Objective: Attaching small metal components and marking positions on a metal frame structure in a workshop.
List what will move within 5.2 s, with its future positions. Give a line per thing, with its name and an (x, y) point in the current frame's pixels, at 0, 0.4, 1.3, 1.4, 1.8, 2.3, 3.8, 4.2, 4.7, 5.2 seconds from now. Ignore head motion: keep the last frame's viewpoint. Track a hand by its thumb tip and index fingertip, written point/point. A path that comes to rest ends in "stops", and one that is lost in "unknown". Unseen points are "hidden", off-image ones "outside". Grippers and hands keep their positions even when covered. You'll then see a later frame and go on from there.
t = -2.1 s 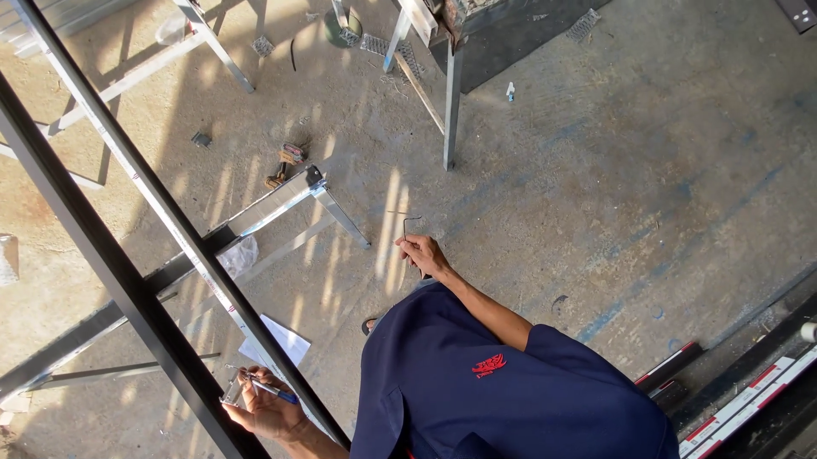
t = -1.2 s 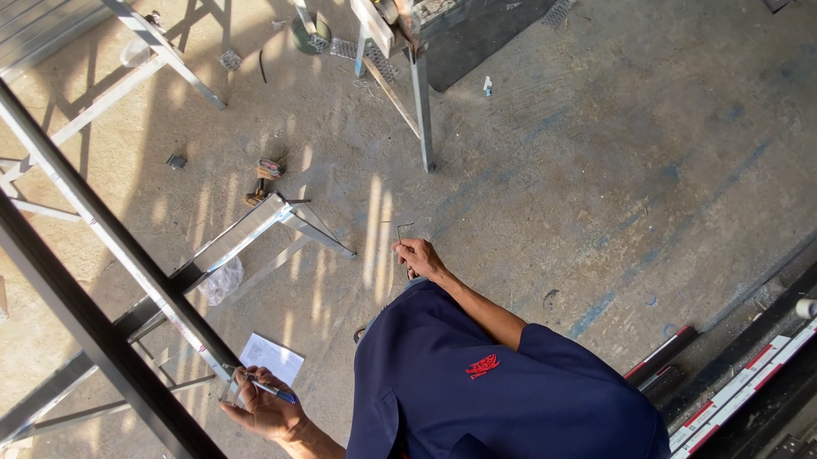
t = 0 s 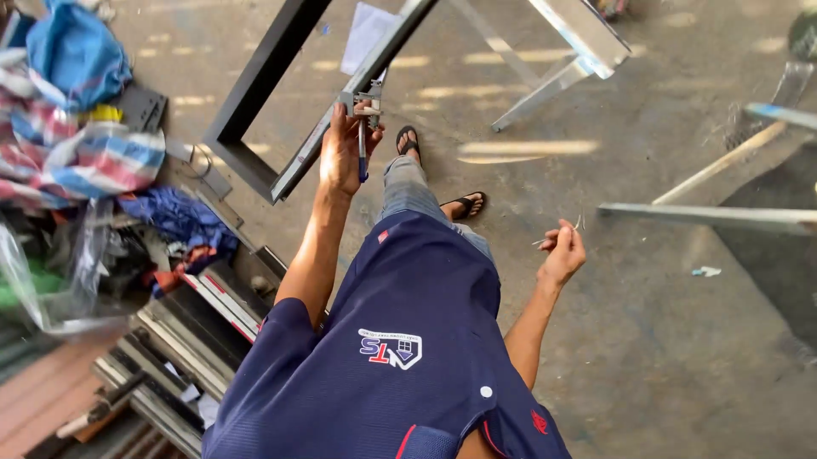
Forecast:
short grey aluminium profile piece: (361, 105) (354, 24) (391, 23) (388, 16) (397, 19) (375, 7) (399, 13) stops
hex key with white cord: (562, 233) (537, 158) outside outside outside outside outside stops
blue pen: (363, 150) (359, 78) (395, 43) (393, 42) (403, 46) (367, 39) (288, 146) hidden hidden hidden
left hand: (341, 104)/(368, 103) (344, 22)/(356, 22) (390, 26)/(384, 18) (386, 23)/(382, 16) (394, 28)/(389, 18) (330, 23)/(330, 2) (423, 62)/(386, 11) (424, 64)/(389, 10) (420, 62)/(389, 10) (401, 19)/(397, 28)
right hand: (567, 227)/(563, 220) (532, 160)/(528, 156) outside outside outside outside/(404, 2) outside outside outside outside

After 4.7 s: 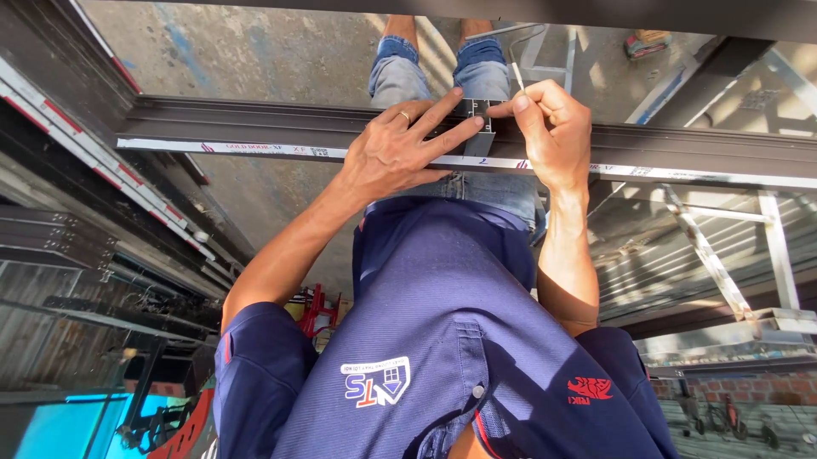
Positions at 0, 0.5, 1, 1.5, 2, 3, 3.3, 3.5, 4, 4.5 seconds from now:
hex key with white cord: (516, 66) (514, 67) (511, 67) (543, 118) (547, 87) (501, 89) (496, 87) (494, 77) (494, 76) (493, 83)
left hand: (444, 176)/(477, 120) (473, 154)/(467, 94) (469, 151)/(468, 96) (469, 155)/(460, 103) (470, 154)/(454, 110) (471, 152)/(453, 111) (470, 153)/(453, 111) (471, 154)/(455, 110) (469, 155)/(453, 113) (471, 116)/(463, 75)
right hand: (517, 94)/(505, 111) (512, 93)/(503, 111) (510, 92)/(503, 110) (542, 74)/(526, 83) (556, 47)/(554, 56) (503, 51)/(495, 62) (494, 61)/(503, 45) (486, 77)/(491, 55) (481, 139)/(472, 112) (458, 171)/(470, 116)

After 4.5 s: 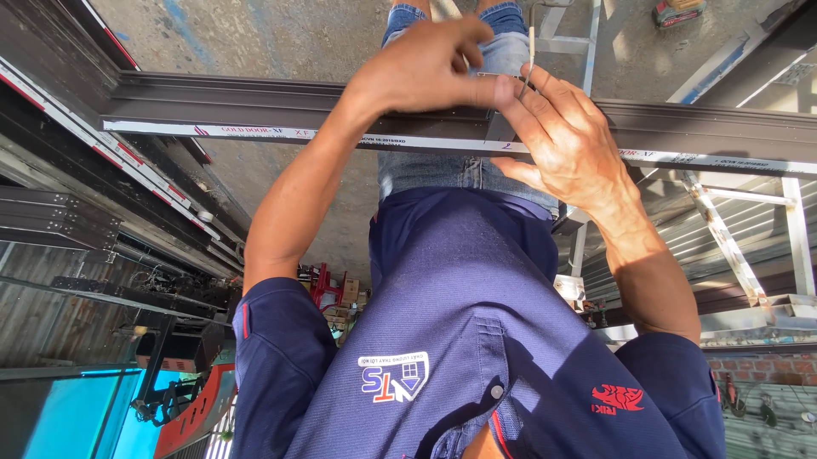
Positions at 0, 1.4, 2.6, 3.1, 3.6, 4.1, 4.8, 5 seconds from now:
hex key with white cord: (530, 57) (526, 56) (526, 60) (523, 32) (525, 62) (522, 63) (520, 47) (523, 47)
left hand: (505, 96)/(493, 47) (459, 93)/(487, 49) (494, 45)/(482, 3) (562, 74)/(514, 72) (557, 67)/(510, 67) (518, 91)/(513, 82) (524, 84)/(506, 93) (525, 80)/(503, 89)

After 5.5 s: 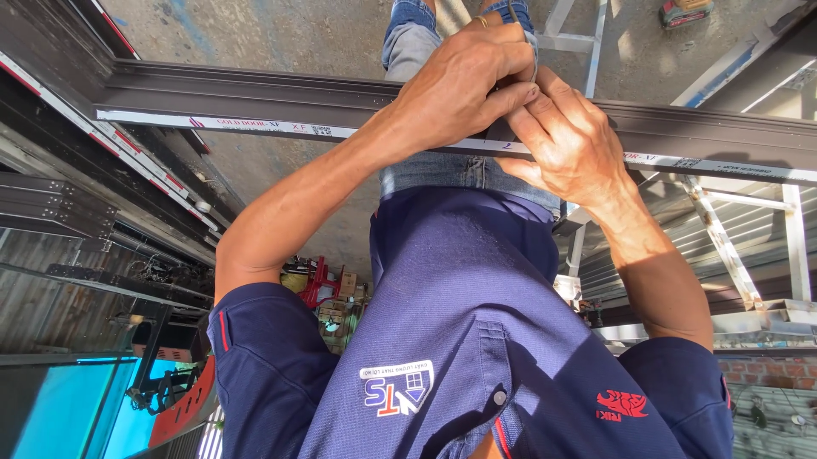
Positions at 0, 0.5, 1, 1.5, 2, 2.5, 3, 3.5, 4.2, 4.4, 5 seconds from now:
short grey aluminium profile piece: (499, 130) (499, 130) (486, 94) (508, 105) (494, 103) (492, 101) (501, 105) (497, 104) (491, 105) stops
left hand: (533, 84)/(513, 92) (529, 71)/(537, 43) (493, 133)/(492, 51) (501, 130)/(506, 76) (495, 125)/(504, 77) (494, 129)/(505, 79) (494, 108)/(505, 74) (494, 107)/(495, 74) (485, 106)/(483, 77) stops
right hand: (486, 156)/(515, 101) (487, 159)/(513, 104) (485, 159)/(497, 96) (509, 181)/(526, 182) (485, 135)/(496, 96) (479, 132)/(462, 108) (495, 131)/(523, 72) (487, 130)/(501, 75) (486, 133)/(516, 78) stops

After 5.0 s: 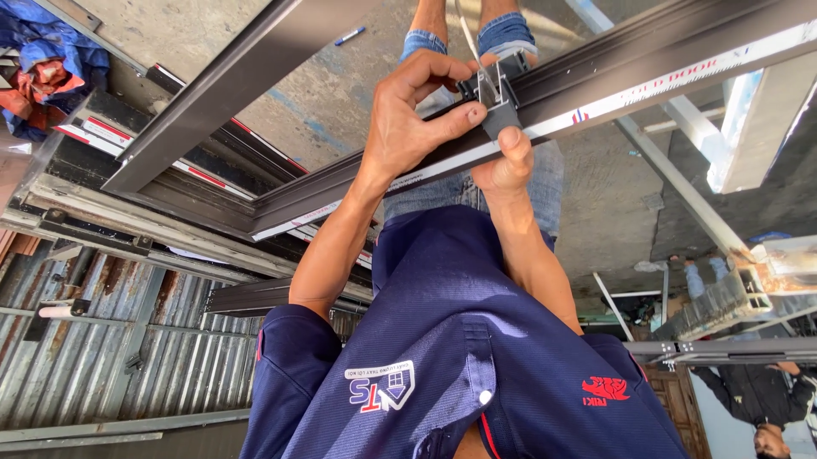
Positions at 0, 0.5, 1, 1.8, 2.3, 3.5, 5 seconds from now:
short grey aluminium profile piece: (497, 98) (489, 96) (479, 99) (486, 101) (467, 90) stops
hex key with white cord: (468, 38) (459, 39) (448, 41) (451, 49) (458, 54) (461, 79) (457, 67)
left hand: (482, 107)/(466, 79) (478, 112)/(475, 72) (467, 115)/(469, 73) (466, 118)/(470, 80) (463, 79)/(469, 64) (463, 74)/(477, 72) (471, 78)/(465, 85)
right hand: (507, 124)/(518, 54) (496, 135)/(508, 65) (485, 127)/(482, 68) (484, 132)/(513, 56) (469, 122)/(494, 63) (475, 123)/(492, 64) (469, 120)/(484, 65)

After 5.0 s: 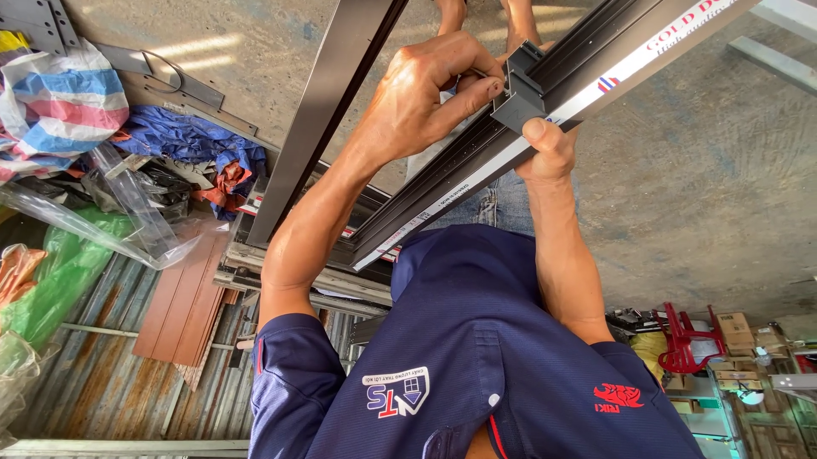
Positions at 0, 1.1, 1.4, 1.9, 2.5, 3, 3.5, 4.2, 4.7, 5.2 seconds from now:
left hand: (495, 81)/(492, 89) (492, 80)/(491, 90) (496, 80)/(489, 90) (494, 82)/(485, 88) (495, 81)/(478, 90) (494, 81)/(481, 88) (492, 83)/(483, 88) (497, 81)/(479, 91) stops
right hand: (528, 121)/(534, 65) (528, 123)/(510, 83) (525, 122)/(526, 76) (522, 122)/(530, 67) (522, 121)/(534, 67) (525, 120)/(534, 74) (529, 122)/(529, 80) (530, 120)/(515, 82) (533, 119)/(520, 65) (534, 120)/(522, 70)

